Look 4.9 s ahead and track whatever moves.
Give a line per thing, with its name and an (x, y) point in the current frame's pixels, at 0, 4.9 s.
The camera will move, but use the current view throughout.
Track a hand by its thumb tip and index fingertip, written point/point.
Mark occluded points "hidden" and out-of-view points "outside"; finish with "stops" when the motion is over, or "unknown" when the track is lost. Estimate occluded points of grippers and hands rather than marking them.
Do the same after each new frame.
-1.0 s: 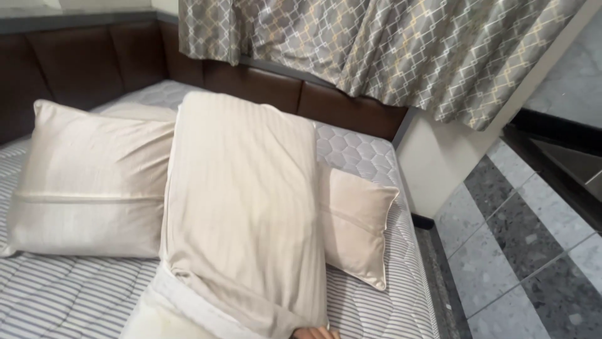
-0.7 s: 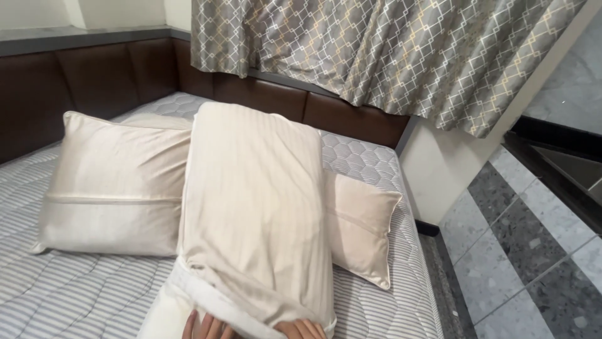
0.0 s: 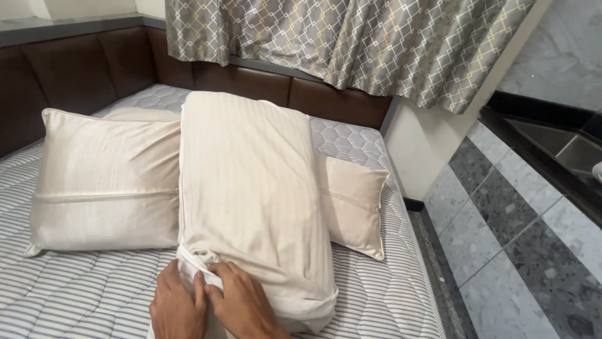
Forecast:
right hand: (208, 288)/(211, 271) (235, 295)/(227, 283)

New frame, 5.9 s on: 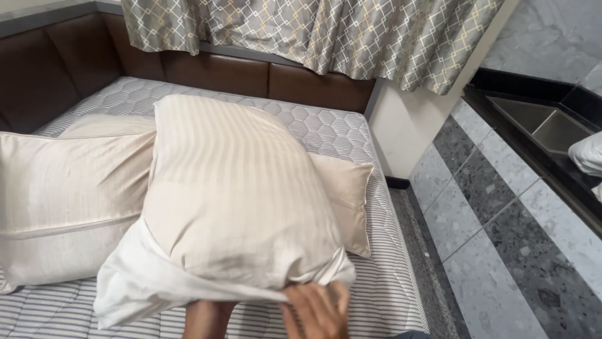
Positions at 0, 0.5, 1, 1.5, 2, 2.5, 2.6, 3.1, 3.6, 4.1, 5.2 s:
large cream striped pillow: (235, 200) (241, 206) (228, 212) (211, 197) (215, 194) (203, 197) (200, 197) (200, 197) (197, 196) (209, 210) (209, 211)
left hand: (220, 293)/(225, 276) (228, 274)/(238, 259) (183, 331)/(191, 311) (143, 320)/(148, 313) outside/(124, 303) (156, 317)/(160, 282) (156, 315)/(158, 284) (183, 330)/(170, 297) (155, 329)/(165, 295) outside/(161, 312) outside/(142, 314)
right hand: (285, 307)/(290, 293) (313, 316)/(320, 302) (296, 299)/(308, 264) (269, 279)/(250, 246) (272, 295)/(248, 257) (272, 303)/(246, 267) (271, 298)/(246, 265) (273, 263)/(274, 241) (265, 293)/(258, 268) (278, 309)/(270, 294) (287, 306)/(272, 294)

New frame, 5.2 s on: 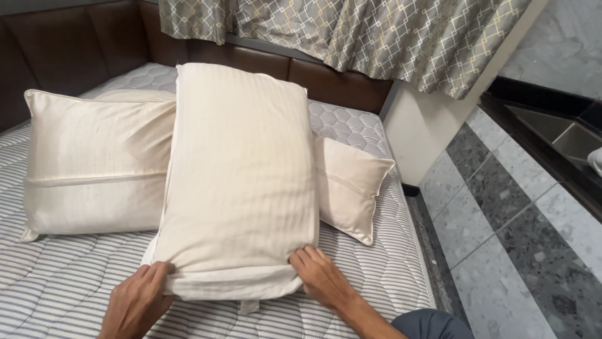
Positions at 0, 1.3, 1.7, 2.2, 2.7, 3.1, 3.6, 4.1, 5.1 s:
large cream striped pillow: (240, 179) (254, 158) (241, 159) (247, 169) (244, 179) (241, 182) (240, 180) (241, 178) (238, 182)
left hand: (167, 296)/(169, 269) (205, 252)/(182, 226) (185, 249)/(160, 217) (168, 252)/(152, 236) (206, 274)/(182, 246) (202, 271)/(182, 249) (195, 268)/(176, 246) (193, 264)/(161, 248) (200, 261)/(191, 241)
right hand: (308, 274)/(295, 262) (303, 259)/(325, 229) (292, 257)/(303, 245) (299, 249)/(306, 254) (282, 275)/(299, 287) (285, 259)/(295, 249) (278, 236)/(296, 204) (293, 199)/(322, 189) (278, 224)/(279, 200)

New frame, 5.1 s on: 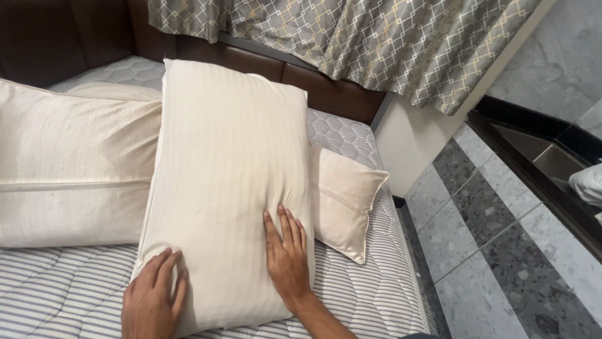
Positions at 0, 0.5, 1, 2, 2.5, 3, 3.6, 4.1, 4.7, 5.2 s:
large cream striped pillow: (229, 191) (230, 191) (229, 191) (232, 189) (233, 190) (230, 191) (243, 217) (242, 211) (242, 209) (224, 211)
left hand: (184, 276)/(174, 254) (203, 236)/(177, 212) (203, 238)/(178, 214) (199, 241)/(174, 221) (196, 244)/(172, 223) (186, 246)/(147, 238) (187, 267)/(152, 281) (210, 242)/(170, 254) (188, 231)/(174, 247) (160, 217)/(151, 241)
right hand: (270, 237)/(272, 212) (271, 247)/(283, 219) (271, 243)/(311, 227) (291, 227)/(309, 224) (291, 229)/(311, 218) (291, 227)/(313, 216) (304, 243)/(324, 233) (298, 230)/(311, 227) (317, 231)/(318, 227) (313, 226)/(300, 229)

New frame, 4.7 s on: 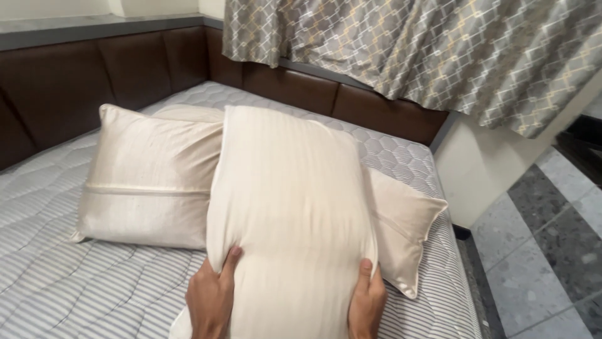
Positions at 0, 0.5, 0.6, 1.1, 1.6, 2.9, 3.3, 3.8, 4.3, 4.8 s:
large cream striped pillow: (290, 231) (251, 236) (240, 244) (49, 256) outside outside outside outside outside outside
left hand: (237, 249)/(224, 262) (213, 235)/(204, 256) (202, 233)/(195, 255) (94, 219)/(82, 242) outside outside outside outside outside outside
right hand: (366, 263)/(367, 257) (362, 257)/(347, 257) (356, 259)/(342, 259) (298, 253)/(289, 251) (80, 316)/(79, 328) outside outside outside outside (17, 232)/(63, 202)

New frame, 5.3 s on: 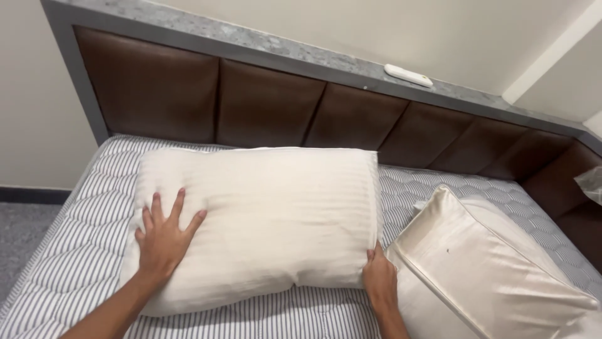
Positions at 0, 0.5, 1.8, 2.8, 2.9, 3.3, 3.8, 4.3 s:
large cream striped pillow: (262, 224) (230, 223) stops
square cream satin cushion: (468, 278) (460, 300) (453, 314) (324, 194) (290, 181) (264, 189) (265, 193) (264, 197)
left hand: (202, 216)/(179, 191) (261, 205)/(248, 182) (433, 288)/(404, 261) (293, 164)/(259, 166) (259, 155)/(224, 159) (232, 163)/(195, 167) (236, 180)/(194, 176) (236, 184)/(192, 177)
right hand: (370, 249)/(373, 245) (472, 316)/(518, 312) outside (395, 203)/(420, 196) (362, 183)/(388, 178) (316, 181)/(344, 176) (305, 195)/(333, 188) (302, 199)/(330, 192)

